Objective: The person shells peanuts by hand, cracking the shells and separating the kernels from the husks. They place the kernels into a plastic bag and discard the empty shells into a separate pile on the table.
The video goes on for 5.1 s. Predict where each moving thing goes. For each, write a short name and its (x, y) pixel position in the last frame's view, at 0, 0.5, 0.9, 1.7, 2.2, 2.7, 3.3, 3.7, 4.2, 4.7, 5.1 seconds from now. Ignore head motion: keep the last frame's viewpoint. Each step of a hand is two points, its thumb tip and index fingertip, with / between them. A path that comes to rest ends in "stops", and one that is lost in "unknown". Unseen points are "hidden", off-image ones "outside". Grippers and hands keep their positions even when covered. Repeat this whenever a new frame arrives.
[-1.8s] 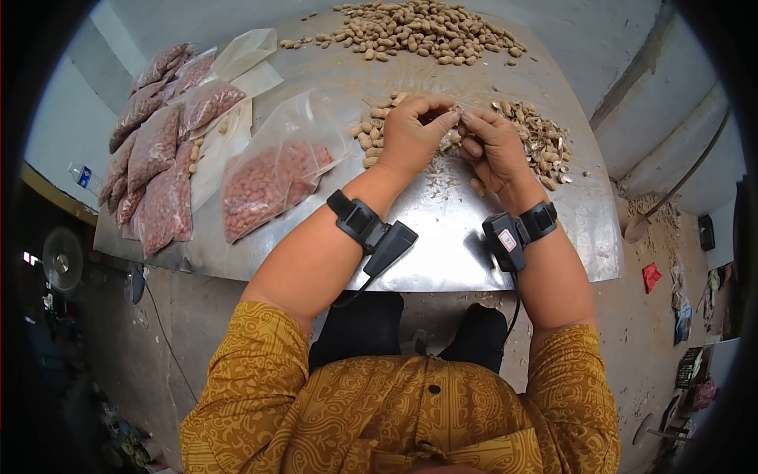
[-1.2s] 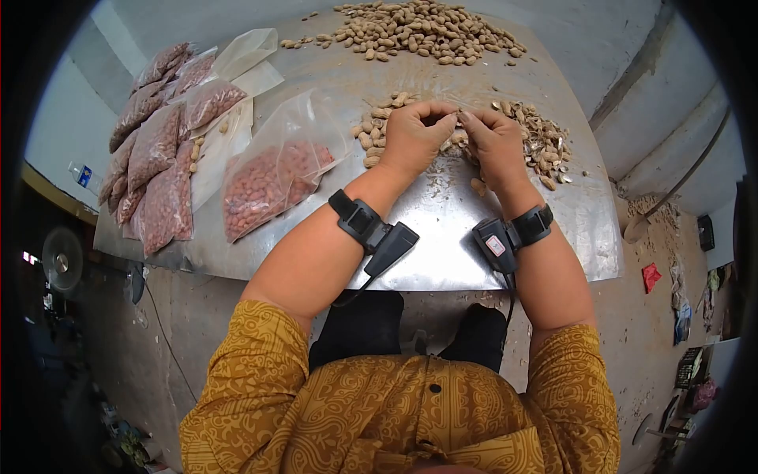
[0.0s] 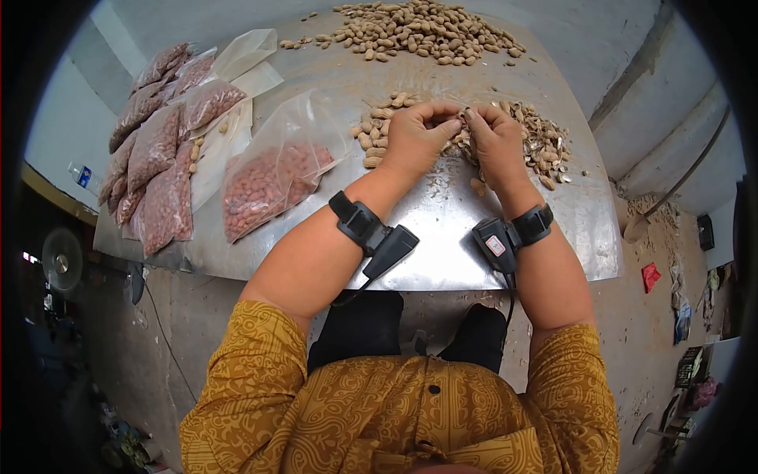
peanut pod: (462, 116) (464, 117) (496, 110) (485, 116) (485, 114) hidden hidden hidden hidden hidden hidden
peanut pod: hidden hidden hidden hidden (409, 123) (424, 130) (451, 116) (451, 111) (455, 111) (460, 113) (466, 109)
left hand: (460, 124)/(459, 110) (460, 127)/(458, 111) (418, 105)/(418, 94) (421, 129)/(421, 109) (400, 125)/(406, 123) (412, 123)/(415, 112) (447, 121)/(446, 102) (449, 112)/(451, 101) (455, 111)/(454, 108) (457, 111)/(456, 113) (458, 113)/(459, 111)
right hand: (468, 113)/(463, 124) (469, 112)/(464, 122) (500, 111)/(499, 111) (485, 110)/(485, 112) (489, 108)/(489, 111) (472, 119)/(465, 117) (458, 123)/(452, 120) (459, 122)/(450, 117) (460, 120)/(456, 114) (461, 120)/(455, 124) (472, 114)/(460, 116)

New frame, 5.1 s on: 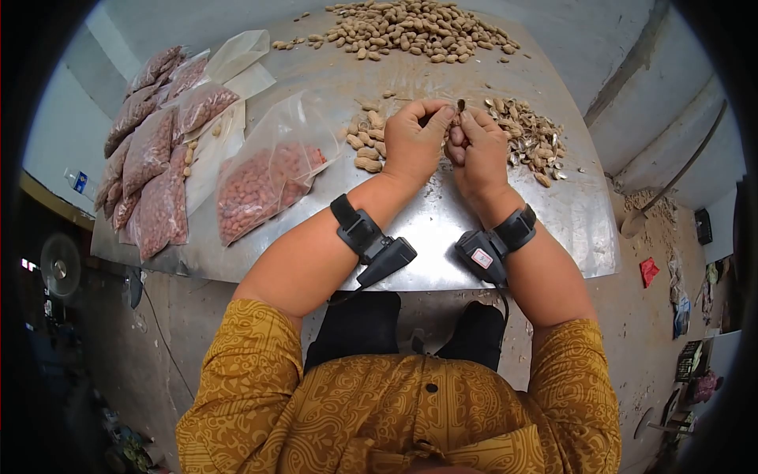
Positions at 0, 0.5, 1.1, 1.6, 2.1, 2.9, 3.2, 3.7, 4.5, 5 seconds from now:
peanut pod: (458, 107) (473, 109) (477, 122) hidden hidden hidden hidden hidden hidden hidden
peanut pod: hidden hidden hidden hidden (427, 114) (453, 113) (454, 111) (459, 105) (464, 121) (484, 102)
left hand: (450, 111)/(452, 109) (457, 125)/(462, 112) (462, 126)/(471, 116) (445, 115)/(445, 102) (423, 125)/(424, 111) (454, 128)/(453, 118) (451, 128)/(450, 121) (451, 113)/(458, 118) (455, 128)/(456, 110) (462, 213)/(459, 190)
right hand: (464, 112)/(452, 114) (475, 109)/(466, 110) (476, 111)/(468, 113) (517, 98)/(509, 90) (490, 98)/(483, 95) (455, 112)/(446, 110) (455, 113)/(447, 111) (467, 108)/(455, 107) (463, 114)/(456, 112) (489, 104)/(484, 98)

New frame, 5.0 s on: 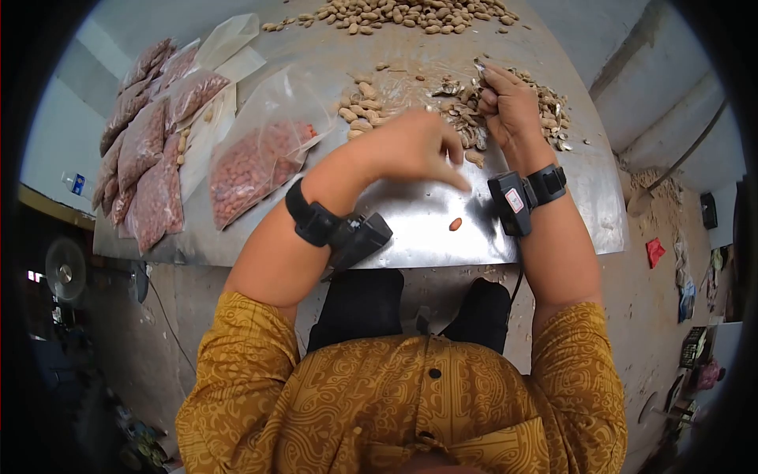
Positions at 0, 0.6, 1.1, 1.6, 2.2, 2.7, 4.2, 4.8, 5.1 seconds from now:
left hand: (461, 184)/(457, 159) (461, 187)/(459, 181) (445, 86)/(438, 76) (475, 169)/(481, 147) (476, 191)/(487, 158) (472, 178)/(482, 161) (483, 201)/(495, 167) (482, 199)/(495, 157) (475, 201)/(489, 163)
right hand: (486, 70)/(481, 65) (485, 76)/(480, 67) (454, 72)/(444, 81) (427, 17)/(414, 32) (359, 70)/(356, 66) (363, 92)/(350, 82) (399, 95)/(386, 88) (382, 70)/(374, 65) (380, 68)/(375, 62)

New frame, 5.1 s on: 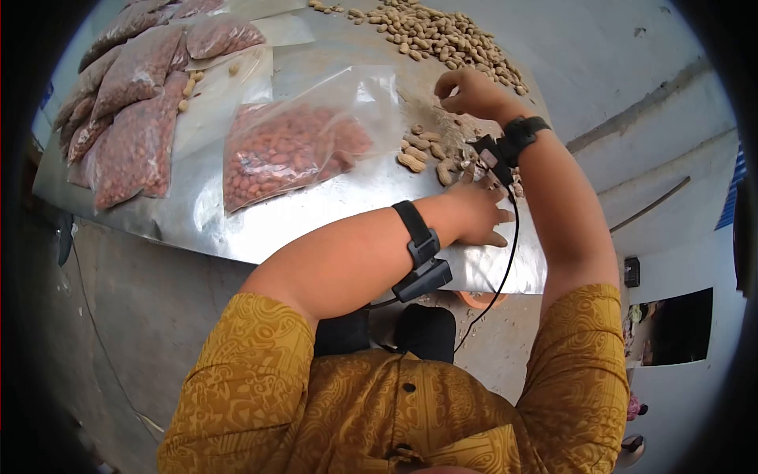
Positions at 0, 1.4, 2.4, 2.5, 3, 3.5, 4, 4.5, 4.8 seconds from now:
small bunch of unshelled peanuts: (424, 152) (452, 159) (447, 166) (450, 166) (459, 158) (457, 160) (465, 167) (469, 173) (471, 179)
short peanut shell: hidden (493, 205) (493, 205) (493, 205) (502, 187) hidden hidden hidden hidden
left hand: (501, 242)/(511, 214) (461, 181)/(447, 139) (447, 155)/(442, 144) (450, 154)/(442, 140) (461, 170)/(450, 147) (458, 161)/(452, 146) (467, 173)/(462, 163) (471, 178)/(470, 166) (478, 175)/(478, 161)
right hand: (447, 104)/(441, 96) (500, 158)/(493, 145) (495, 159)/(486, 151) (500, 172)/(489, 161) (507, 185)/(499, 171) (473, 165)/(459, 157) (483, 154)/(474, 140) (497, 184)/(489, 178) (510, 161)/(503, 152)

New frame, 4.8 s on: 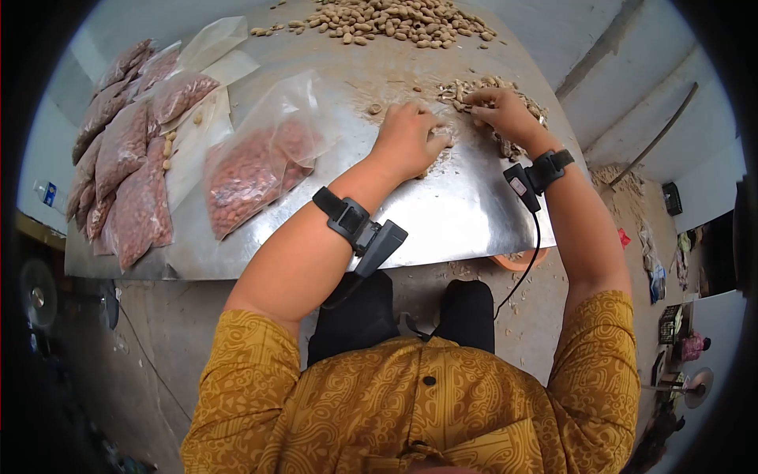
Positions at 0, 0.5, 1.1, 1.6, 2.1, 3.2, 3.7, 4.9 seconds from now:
small bunch of unshelled peanuts: (436, 142) (417, 153) stops
peanut pod: (374, 109) (373, 95) hidden hidden hidden hidden (395, 91) (421, 87)
left hand: (440, 135)/(437, 122) (368, 101)/(375, 87) (356, 78)/(354, 66) (395, 95)/(397, 79) (394, 96)/(396, 77) (406, 97)/(408, 78) (372, 77)/(408, 79) (419, 93)/(419, 86)
right hand: (476, 111)/(467, 103) (399, 94)/(385, 85) (420, 95)/(413, 94) (480, 123)/(467, 108) (530, 178)/(512, 168) (527, 100)/(519, 89) (407, 88)/(404, 70) (427, 89)/(423, 85)

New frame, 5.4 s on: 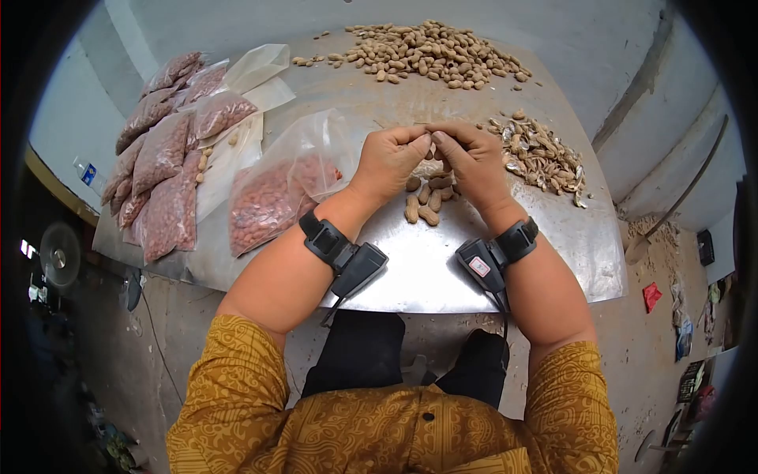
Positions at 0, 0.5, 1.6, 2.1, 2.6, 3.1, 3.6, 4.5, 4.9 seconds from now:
peanut pod: (430, 135) (432, 142) (441, 139) (447, 141) (438, 136) hidden hidden hidden hidden
peanut pod: hidden hidden hidden hidden hidden (420, 138) (433, 132) (439, 137) (439, 138)
left hand: (428, 139)/(435, 134) (429, 139)/(430, 148) (433, 141)/(438, 144) (442, 144)/(449, 132) (439, 139)/(438, 122) (411, 116)/(420, 115) (416, 121)/(437, 132) (438, 143)/(441, 144) (442, 148)/(445, 143)
right hand: (436, 138)/(430, 131) (437, 137)/(434, 134) (451, 129)/(440, 131) (455, 131)/(446, 137) (451, 127)/(449, 136) (479, 113)/(475, 103) (442, 129)/(433, 122) (442, 131)/(438, 137) (442, 131)/(440, 136)

